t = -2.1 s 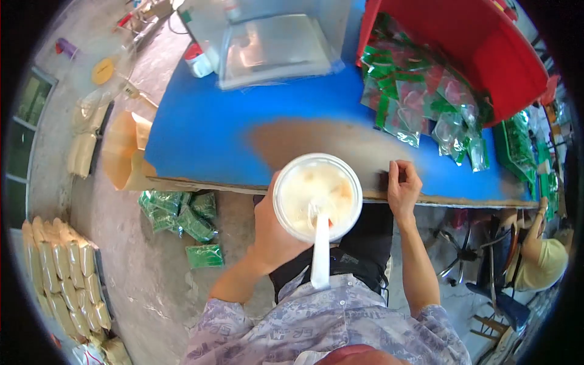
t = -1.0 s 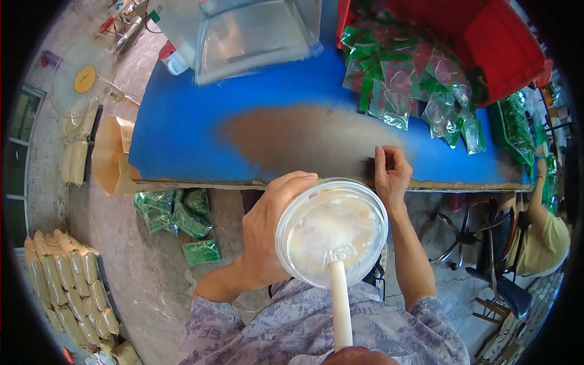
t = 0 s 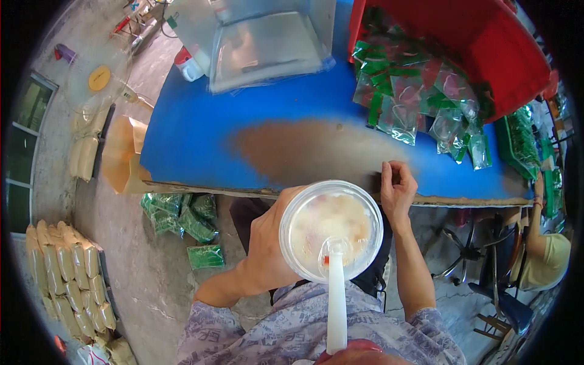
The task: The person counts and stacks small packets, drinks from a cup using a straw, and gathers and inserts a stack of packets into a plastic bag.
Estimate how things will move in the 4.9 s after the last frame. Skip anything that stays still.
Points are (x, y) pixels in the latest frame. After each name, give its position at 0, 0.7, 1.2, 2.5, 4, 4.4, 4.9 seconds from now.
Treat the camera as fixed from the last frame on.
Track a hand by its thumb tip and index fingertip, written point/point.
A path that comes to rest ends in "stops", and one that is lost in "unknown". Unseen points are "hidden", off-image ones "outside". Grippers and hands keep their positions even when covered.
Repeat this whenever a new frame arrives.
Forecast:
clear plastic drink cup with straw: (330, 232) (286, 133) (286, 86) (379, 231) (352, 239) (352, 237) (355, 242)
left hand: (336, 260)/(317, 201) (307, 170)/(285, 131) (315, 123)/(293, 77) (377, 254)/(371, 195) (350, 234)/(344, 188) (348, 237)/(340, 188) (352, 240)/(344, 193)
right hand: (385, 164)/(386, 166) (387, 165)/(388, 170) (388, 167)/(390, 170) (418, 159)/(411, 155) (373, 305)/(388, 271) (366, 352)/(360, 318) (353, 320)/(364, 317)

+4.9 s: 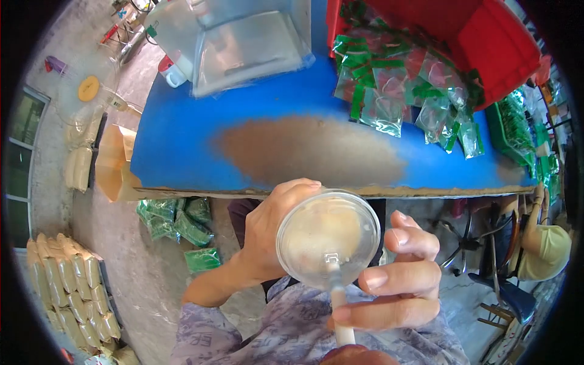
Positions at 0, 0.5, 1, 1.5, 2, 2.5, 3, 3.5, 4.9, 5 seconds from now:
clear plastic drink cup with straw: (328, 239) (329, 240) (326, 245) (296, 210) (148, 127) (122, 98) (118, 100) (143, 83) (155, 78) (155, 78)
loose pile of green-topped clear packets: (404, 87) (404, 87) (404, 87) (404, 87) (404, 87) (404, 87) (404, 87) (404, 87) (412, 95) (409, 99)
left hand: (331, 237)/(316, 189) (333, 238)/(318, 189) (329, 245)/(315, 195) (312, 240)/(296, 196) (181, 136)/(163, 118) (142, 98)/(120, 95) (137, 98)/(121, 96) (159, 87)/(145, 80) (239, 248)/(254, 274) (250, 247)/(266, 272)
right hand: (327, 320)/(337, 318) (328, 329)/(336, 325) (329, 320)/(334, 317) (328, 283)/(352, 232) (377, 158)/(377, 166) (378, 161)/(379, 169) (378, 161)/(379, 171) (377, 158)/(378, 166) (399, 90)/(424, 72) (398, 97)/(423, 78)

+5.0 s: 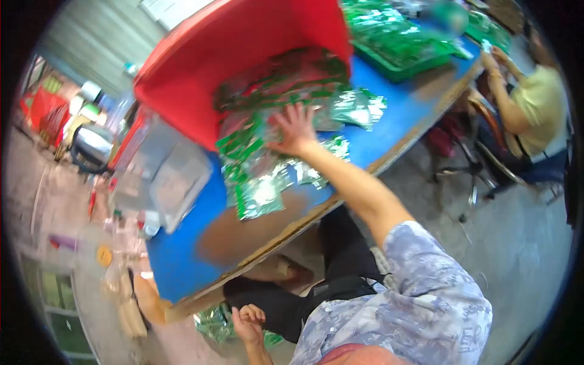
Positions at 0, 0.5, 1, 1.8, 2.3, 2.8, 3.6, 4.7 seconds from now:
loose pile of green-topped clear packets: (283, 135) (279, 132) (277, 141) (275, 143) (278, 153) (283, 148) stops
left hand: (230, 307)/(251, 320) (264, 273)/(275, 289) (258, 292)/(259, 303) (272, 291)/(271, 300) (258, 353)/outside outside (269, 331)/(335, 359) (259, 263)/(268, 262)
right hand: (270, 145)/(277, 112) (270, 155)/(278, 121) (265, 154)/(276, 120) (267, 151)/(277, 122) (270, 147)/(277, 120) (268, 148)/(278, 123) (270, 147)/(279, 121) (273, 227)/(260, 212)

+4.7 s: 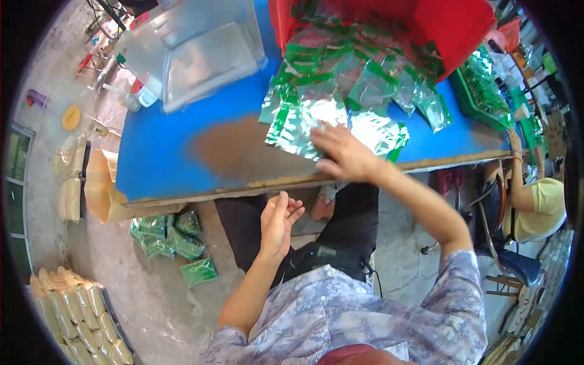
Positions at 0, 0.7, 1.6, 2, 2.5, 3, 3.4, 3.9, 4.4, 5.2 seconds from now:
stack of green-topped clear packets: hidden (261, 182) (253, 188) (242, 184) (267, 184) (279, 186) (279, 188) (283, 187) (288, 182) (249, 188)
left hand: (280, 195)/(289, 199) (276, 198)/(272, 188) (259, 202)/(258, 189) (252, 202)/(245, 189) (272, 201)/(271, 188) (282, 206)/(279, 190) (278, 209)/(278, 193) (277, 201)/(278, 184) (290, 201)/(288, 187) (258, 209)/(256, 192)
right hand: (320, 163)/(315, 139) (297, 186)/(291, 160) (298, 145)/(303, 117) (275, 137)/(276, 118) (305, 190)/(300, 167) (306, 198)/(310, 180) (333, 185)/(346, 153) (319, 209)/(291, 198) (330, 168)/(328, 153) (285, 190)/(275, 183)

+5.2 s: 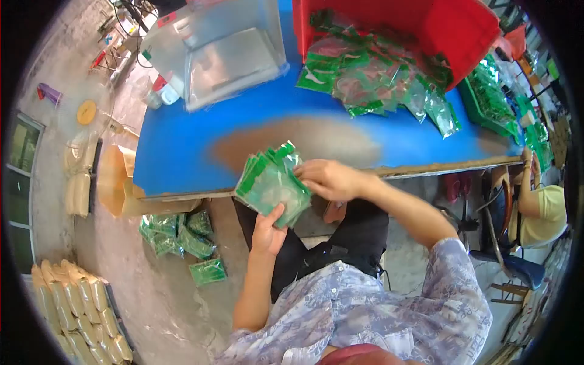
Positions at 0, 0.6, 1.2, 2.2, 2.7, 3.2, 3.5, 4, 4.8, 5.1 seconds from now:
stack of green-topped clear packets: (273, 185) (253, 210) (256, 204) (259, 195) (265, 189) (267, 194) (264, 196) (265, 198) (281, 189) (282, 192)
loose pile of green-topped clear packets: (376, 78) (376, 78) (378, 80) (384, 100) stops
left hand: (280, 205)/(277, 190) (264, 230)/(265, 205) (263, 229)/(257, 208) (265, 217)/(260, 199) (270, 212)/(267, 193) (267, 228)/(265, 203) (261, 223)/(266, 205) (264, 226)/(265, 205) (272, 220)/(278, 200) (278, 223)/(280, 203)
right hand: (307, 187)/(298, 181) (301, 172)/(301, 165) (330, 74)/(345, 55) (301, 174)/(296, 154) (304, 185)/(296, 166) (303, 183)/(289, 185) (320, 134)/(342, 104) (293, 189)/(296, 198) (334, 171)/(339, 168) (335, 181)/(341, 171)

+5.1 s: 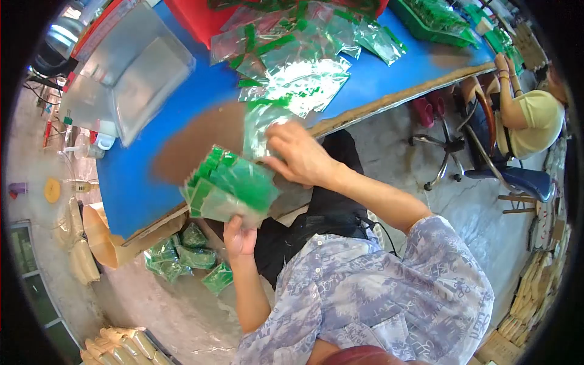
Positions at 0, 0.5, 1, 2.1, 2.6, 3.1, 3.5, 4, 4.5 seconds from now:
left hand: (235, 220)/(233, 199) (233, 217)/(233, 193) (223, 228)/(221, 201) (237, 205)/(239, 185) (233, 211)/(230, 189) (232, 214)/(230, 189) (231, 223)/(237, 194) (230, 215)/(231, 192) (219, 229)/(226, 206)
right hand: (266, 160)/(271, 146) (268, 155)/(260, 132) (236, 156)/(243, 147) (263, 207)/(247, 203) (270, 154)/(263, 139) (267, 172)/(256, 162) (270, 151)/(263, 124) (252, 162)/(240, 148) (254, 24)/(249, 22)

